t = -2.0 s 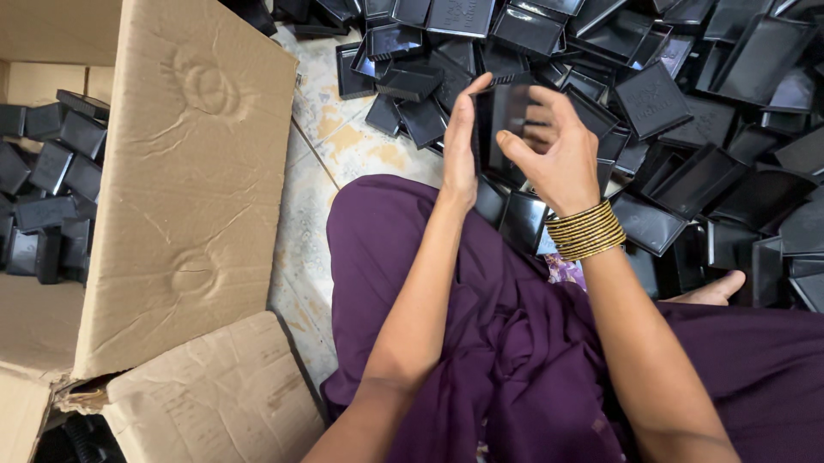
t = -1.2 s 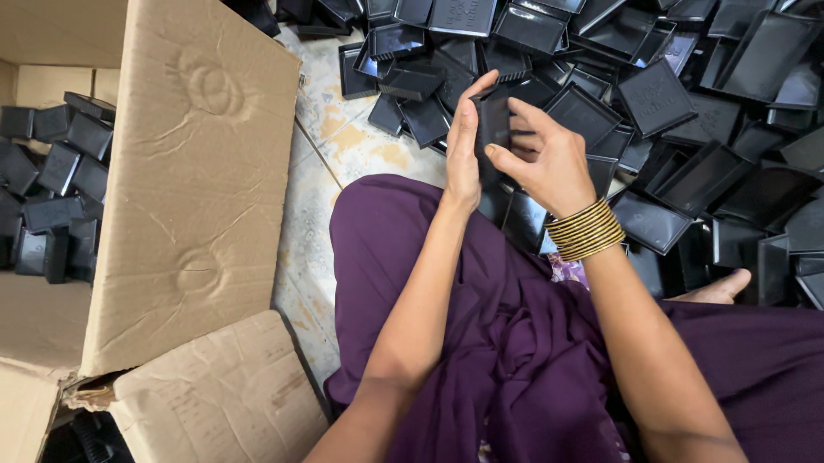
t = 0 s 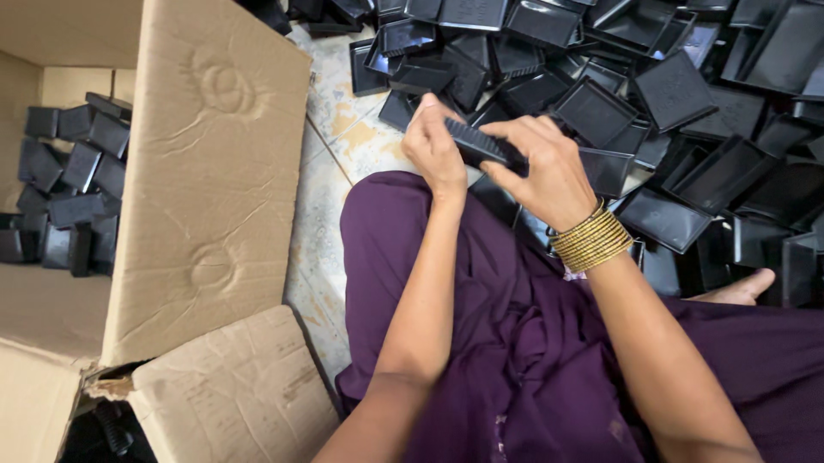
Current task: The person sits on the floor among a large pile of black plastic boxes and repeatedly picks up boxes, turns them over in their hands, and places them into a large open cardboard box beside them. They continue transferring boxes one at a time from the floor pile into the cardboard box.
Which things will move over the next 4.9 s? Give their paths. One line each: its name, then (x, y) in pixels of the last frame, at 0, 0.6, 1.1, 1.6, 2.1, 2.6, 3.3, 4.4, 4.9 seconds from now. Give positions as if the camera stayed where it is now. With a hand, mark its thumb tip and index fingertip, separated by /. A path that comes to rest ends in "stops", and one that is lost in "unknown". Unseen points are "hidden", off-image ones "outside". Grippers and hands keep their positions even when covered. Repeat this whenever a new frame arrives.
black plastic box: (482, 145) (479, 127) hidden hidden hidden hidden hidden hidden hidden
black plastic box: hidden hidden hidden hidden hidden (555, 129) (480, 132) (513, 135) (499, 140)
left hand: (415, 105)/(450, 121) (380, 120)/(424, 111) (464, 154)/(452, 146) (535, 178)/(492, 143) (511, 115)/(486, 99) (523, 116)/(514, 89) (447, 93)/(479, 83) (473, 99)/(508, 80) (444, 103)/(474, 101)
right hand: (489, 169)/(490, 128) (484, 133)/(498, 121) (430, 181)/(420, 159) (597, 219)/(567, 173) (703, 104)/(704, 63) (580, 154)/(576, 146) (577, 36)/(568, 6) (509, 161)/(537, 106) (503, 167)/(519, 125)

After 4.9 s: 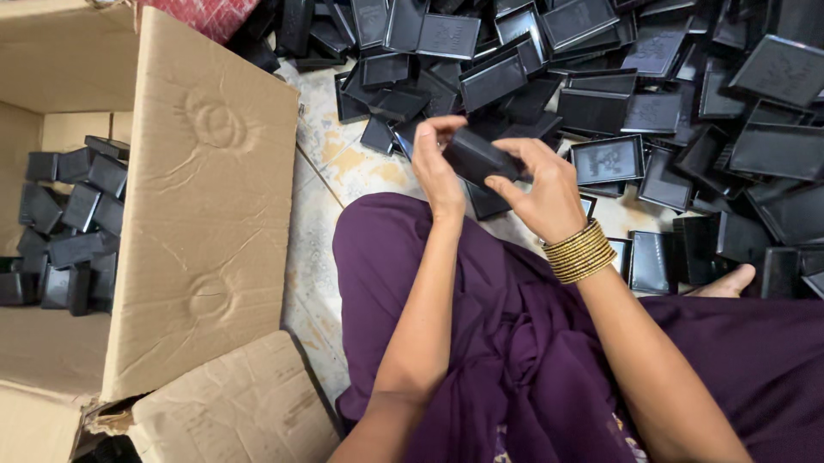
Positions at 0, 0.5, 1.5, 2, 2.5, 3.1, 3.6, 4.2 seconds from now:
black plastic box: hidden hidden hidden (616, 170) (613, 145) (499, 173) (515, 156) (481, 181)
left hand: (426, 126)/(455, 122) (414, 125)/(440, 137) (394, 131)/(411, 124) (520, 203)/(479, 163) (532, 175)/(532, 159) (463, 118)/(477, 91) (486, 127)/(507, 100) (429, 130)/(456, 158)
right hand: (487, 183)/(498, 142) (493, 195)/(498, 175) (595, 74)/(591, 3) (609, 192)/(650, 137) (600, 152)/(644, 105) (508, 196)/(513, 134) (507, 174)/(537, 112) (493, 202)/(493, 168)

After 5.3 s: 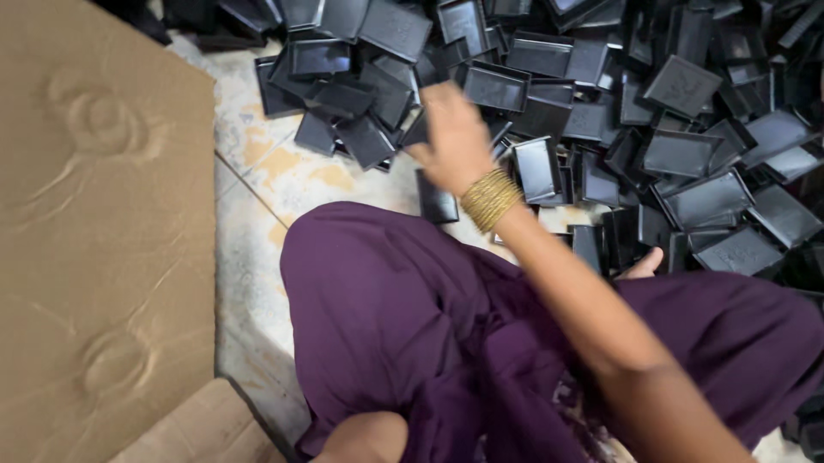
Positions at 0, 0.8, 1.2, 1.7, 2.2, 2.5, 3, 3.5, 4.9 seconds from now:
black plastic box half: (536, 168) (527, 157) (520, 140) (555, 172) (555, 172) (555, 172) (555, 172) (555, 172) hidden
black plastic box: hidden hidden (554, 237) (500, 210) (508, 169) (496, 159) (465, 157) (424, 167) outside
right hand: (409, 150)/(421, 88) (514, 176)/(536, 148) (510, 166)/(511, 142) (460, 226)/(480, 186) (466, 184)/(494, 148) (466, 181)/(496, 111) (450, 196)/(473, 118) (448, 204)/(458, 167) (576, 147)/(605, 104)

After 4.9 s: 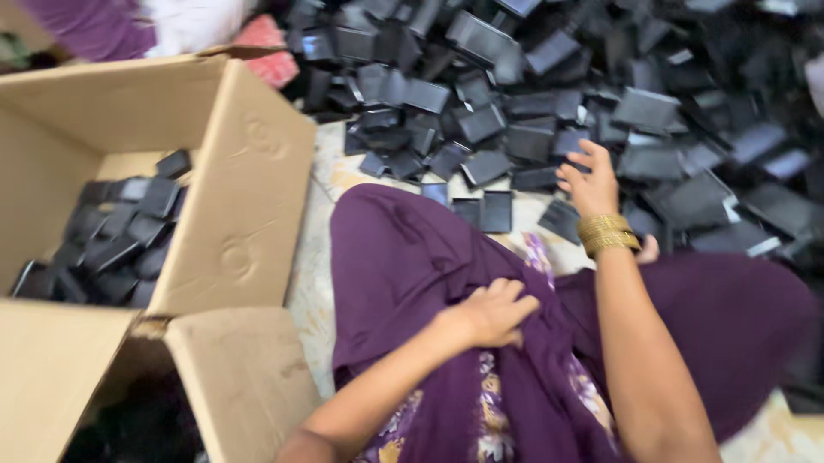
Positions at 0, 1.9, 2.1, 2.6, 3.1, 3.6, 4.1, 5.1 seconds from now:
black plastic box: hidden hidden hidden hidden (443, 97) (447, 118) (421, 226) (463, 263)
black plastic box half: hidden hidden hidden hidden hidden hidden (415, 123) (440, 135)
right hand: (560, 160)/(580, 128) (439, 227)/(430, 209) (477, 218)/(461, 208) (429, 116)/(419, 91) (446, 124)/(445, 92) (448, 124)/(451, 97) (434, 132)/(431, 126) (472, 268)/(472, 243)

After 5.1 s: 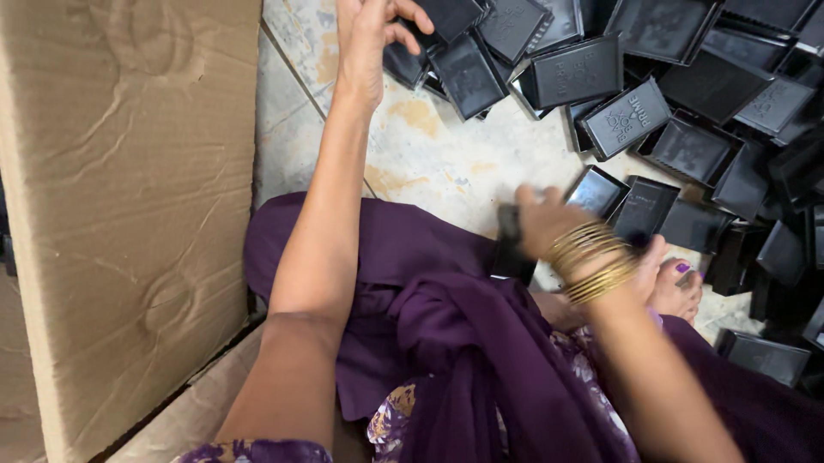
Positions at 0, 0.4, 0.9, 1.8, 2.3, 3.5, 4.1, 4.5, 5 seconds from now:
black plastic box: (514, 239) (495, 188) (474, 8) (446, 20) (441, 50) outside outside stops
left hand: outside outside outside outside outside/(415, 18) outside outside outside outside
right hand: (519, 237)/(523, 194) (483, 201)/(512, 144) (458, 62)/(503, 10) (441, 68)/outside (436, 85)/(455, 48) outside outside (451, 33)/outside outside

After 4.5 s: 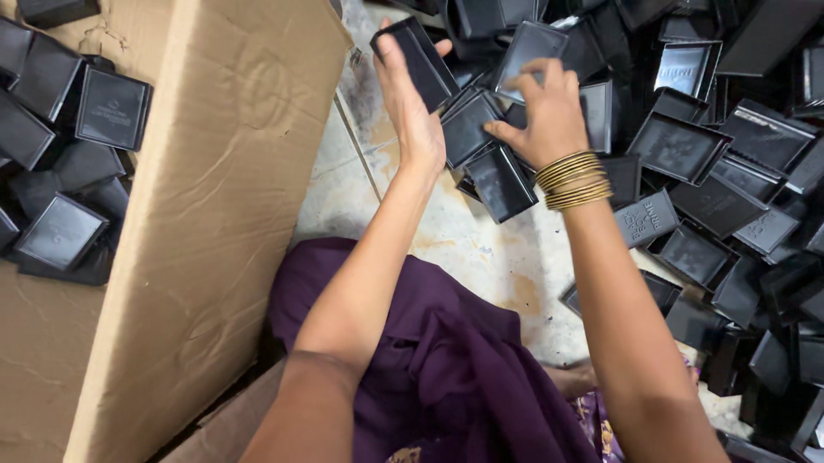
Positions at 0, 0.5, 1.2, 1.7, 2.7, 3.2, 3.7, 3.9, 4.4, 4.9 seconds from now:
black plastic box: (417, 64) (451, 73) (490, 81) (505, 101) (497, 122) (526, 84) (78, 172) stops
black plastic box half: hidden hidden (377, 38) (377, 38) (377, 38) (377, 38) (369, 31) (391, 72) (638, 98) (500, 132)
black plastic box half: hidden hidden hidden hidden hidden hidden (437, 159) (437, 159) (461, 149) (468, 113)
left hand: (384, 45)/(395, 17) (405, 49)/(439, 22) (470, 59)/(492, 63) (477, 64)/(514, 48) (460, 61)/(483, 85) (398, 76)/(460, 82) (315, 85)/(353, 95) (343, 61)/(382, 84) (464, 178)/(469, 120) (456, 70)/(481, 58)
right hand: (491, 120)/(511, 85) (516, 87)/(564, 72) (469, 156)/(501, 118) (486, 140)/(538, 79) (496, 158)/(522, 118) (511, 119)/(540, 91) (371, 84)/(371, 37) (403, 104)/(402, 60) (598, 125)/(630, 127) (482, 169)/(519, 138)

